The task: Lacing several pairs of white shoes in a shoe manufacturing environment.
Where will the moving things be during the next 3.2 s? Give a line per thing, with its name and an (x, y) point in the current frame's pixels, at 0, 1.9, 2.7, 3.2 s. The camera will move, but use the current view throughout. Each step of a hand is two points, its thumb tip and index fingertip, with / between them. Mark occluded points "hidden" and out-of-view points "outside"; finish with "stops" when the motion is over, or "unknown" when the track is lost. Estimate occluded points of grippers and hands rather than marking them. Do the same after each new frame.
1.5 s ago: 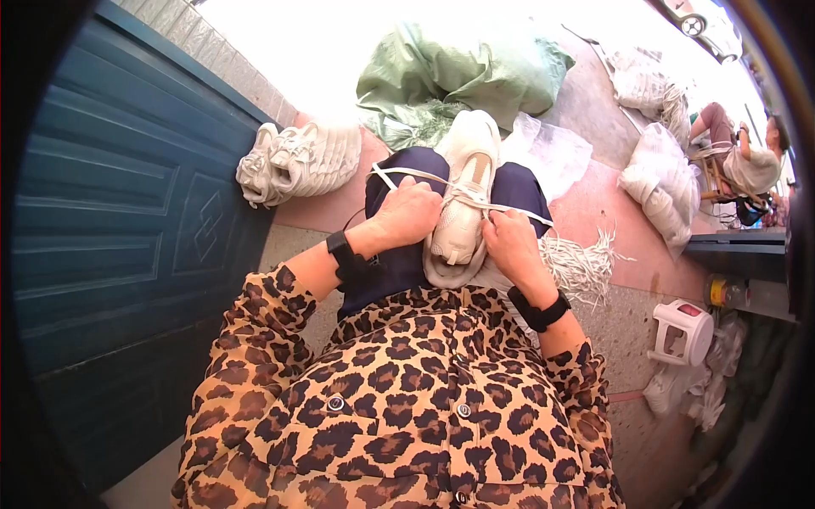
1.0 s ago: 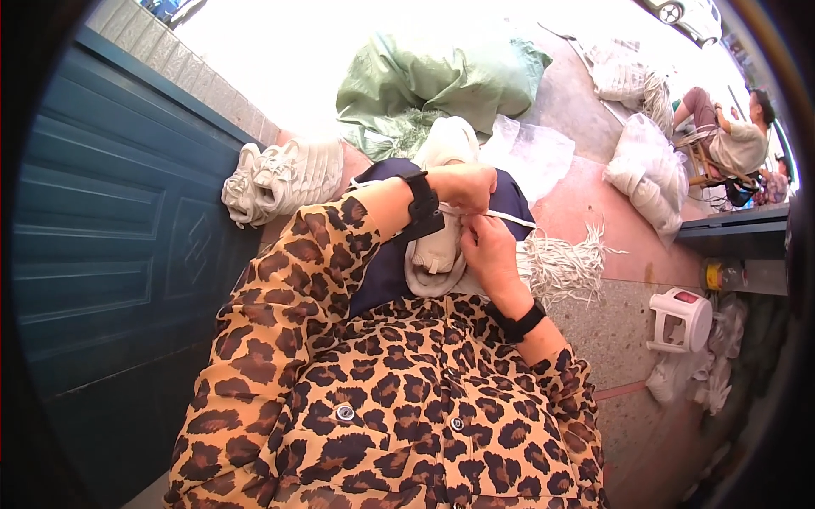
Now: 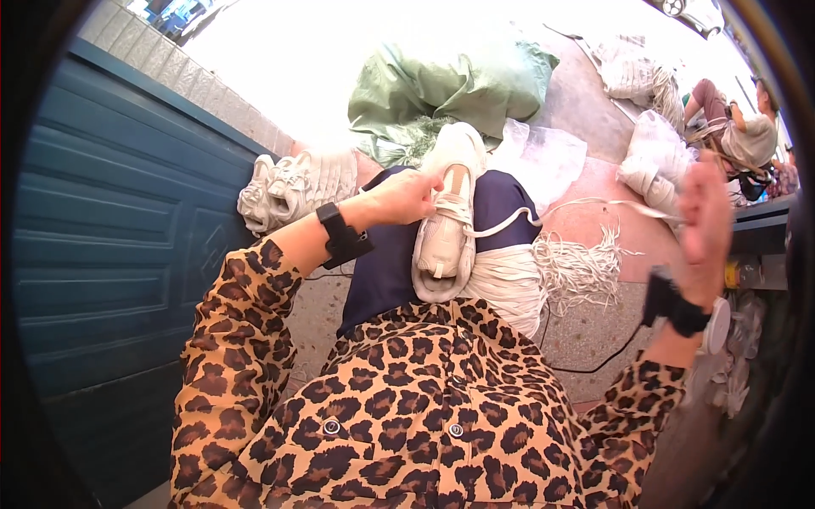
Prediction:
white shoelace: (469, 227) (458, 217) (450, 221) (444, 218)
left hand: (433, 202)/(438, 188) (243, 55)/(234, 73) (416, 227)/(417, 233) (414, 220)/(410, 217)
right hand: (698, 170)/(691, 161) (786, 201)/(785, 210) (482, 229)/(480, 229) (476, 231)/(479, 225)

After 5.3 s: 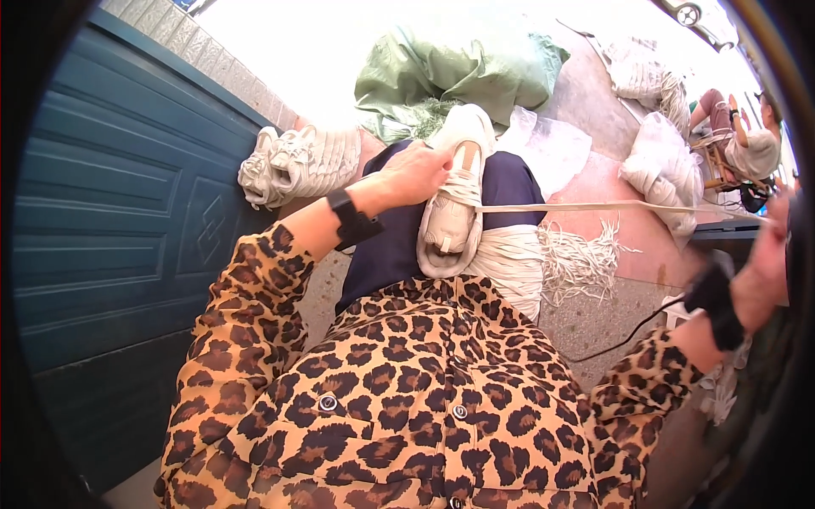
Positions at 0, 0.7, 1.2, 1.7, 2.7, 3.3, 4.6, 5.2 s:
white shoelace: (474, 206) (454, 187) (468, 195) (476, 198) (451, 195) stops
left hand: (445, 175)/(443, 172) (425, 193)/(423, 194) (427, 179)/(427, 179) (458, 201)/(452, 203) (369, 139)/(374, 136) (447, 209)/(440, 205) (445, 191)/(438, 192) (454, 201)/(446, 204)

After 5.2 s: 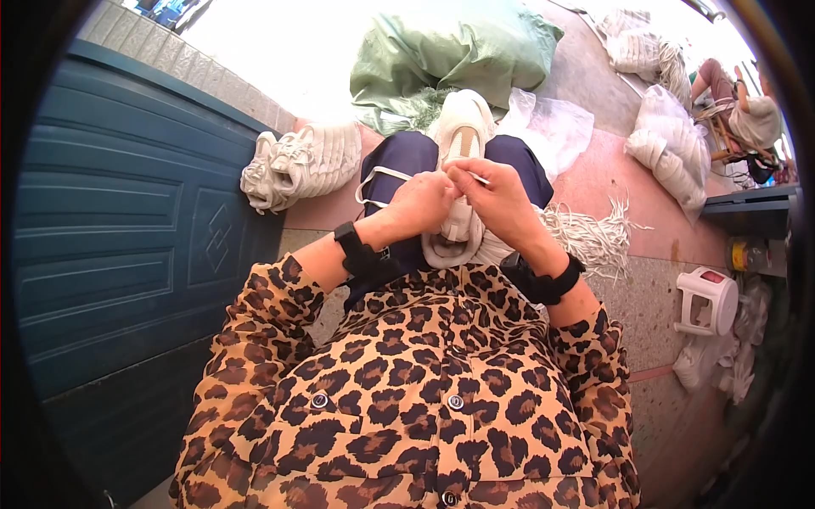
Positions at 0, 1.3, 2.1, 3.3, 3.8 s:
left hand: (453, 189)/(446, 192) (233, 94)/(237, 93) (423, 180)/(422, 190) (327, 58)/(343, 63) (268, 104)/(279, 102)
right hand: (452, 171)/(444, 162) (671, 242)/(668, 245) (471, 193)/(463, 177) (477, 197)/(475, 178) (490, 206)/(489, 210)

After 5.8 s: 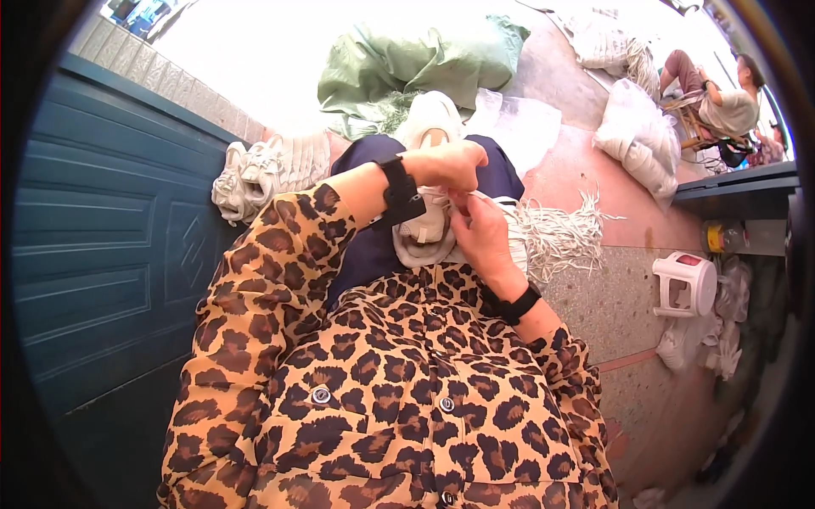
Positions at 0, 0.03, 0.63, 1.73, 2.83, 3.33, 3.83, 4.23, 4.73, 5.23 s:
white shoelace: (453, 193) (453, 192) (467, 197) (421, 191) (428, 192) (425, 183) stops
left hand: (466, 188)/(480, 167) (467, 185)/(478, 163) (469, 180)/(457, 162) (391, 190)/(389, 185) (429, 184)/(430, 172) (278, 69)/(286, 72) (355, 166)/(359, 176) (378, 201)/(375, 205) (387, 203)/(383, 203) (400, 208)/(386, 205)
right hand: (457, 212)/(459, 204) (455, 214)/(456, 206) (732, 140)/(733, 139) (446, 205)/(454, 200) unknown

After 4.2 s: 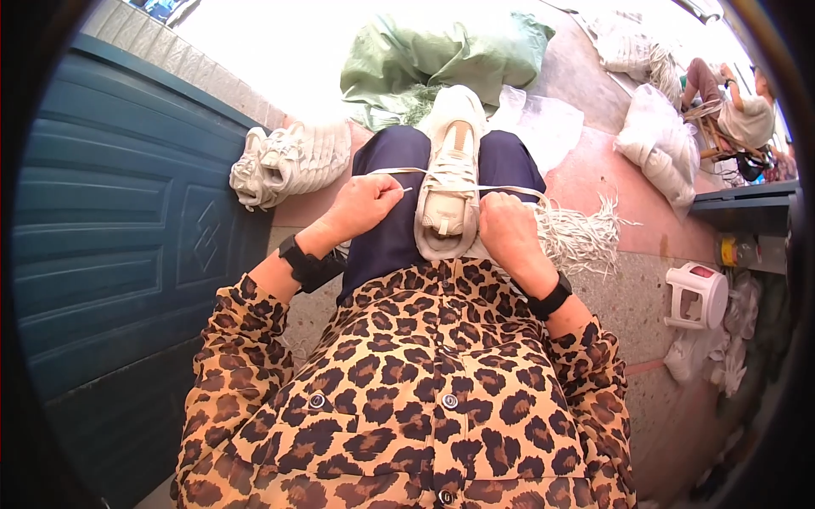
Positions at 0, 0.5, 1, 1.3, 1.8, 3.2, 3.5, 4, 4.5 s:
left hand: (401, 191)/(397, 195) (410, 194)/(406, 194) (423, 200)/(409, 196) (418, 194)/(417, 192) (461, 174)/(458, 164) (403, 199)/(402, 196) (425, 188)/(426, 173) (399, 200)/(401, 191) (410, 198)/(413, 192)
right hand: (486, 207)/(488, 210) (477, 206)/(480, 208) (474, 208)/(484, 208) (483, 208)/(486, 205) (479, 213)/(473, 204) (472, 225)/(478, 223) (444, 238)/(453, 238) (433, 203)/(440, 205) (430, 203)/(432, 202)

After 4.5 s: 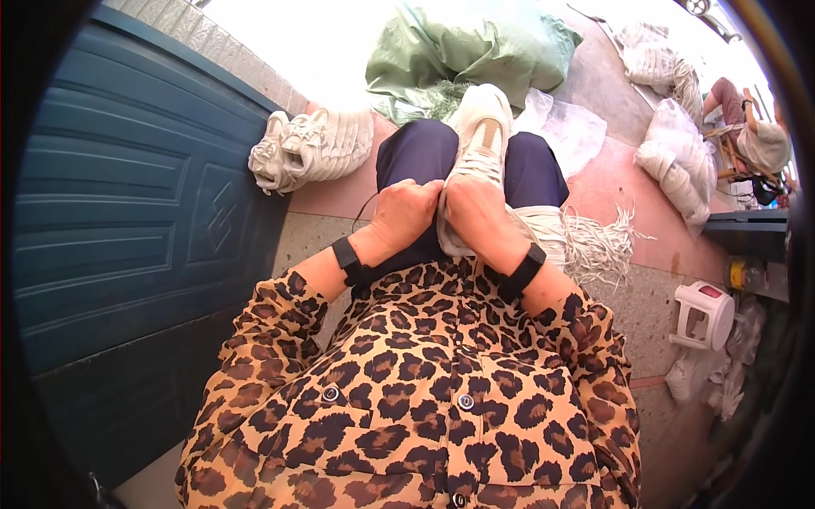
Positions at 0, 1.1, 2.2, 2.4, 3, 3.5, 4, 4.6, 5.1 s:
white sneaker upper: (478, 168) (478, 177) (476, 172) (476, 172) (475, 170) (474, 172) (474, 168) (449, 143) (477, 155)
white shoelace: (475, 172) (487, 171) (476, 182) (476, 181) (475, 181) (489, 166) (470, 175) (413, 117) (461, 153)
left hand: (434, 193)/(438, 187) (492, 142)/(493, 151) (443, 194)/(437, 197) (447, 196)/(440, 197) (441, 200)/(443, 193) (488, 153)/(483, 153) (447, 251)/(454, 241) (404, 174)/(409, 161) (461, 245)/(474, 210)
right hand: (454, 200)/(455, 199) (674, 88)/(659, 89) (500, 207)/(502, 206) (501, 207)/(506, 207) (502, 221)/(499, 214) (505, 154)/(508, 147) (524, 198)/(528, 186) (495, 195)/(513, 177) (510, 202)/(502, 176)

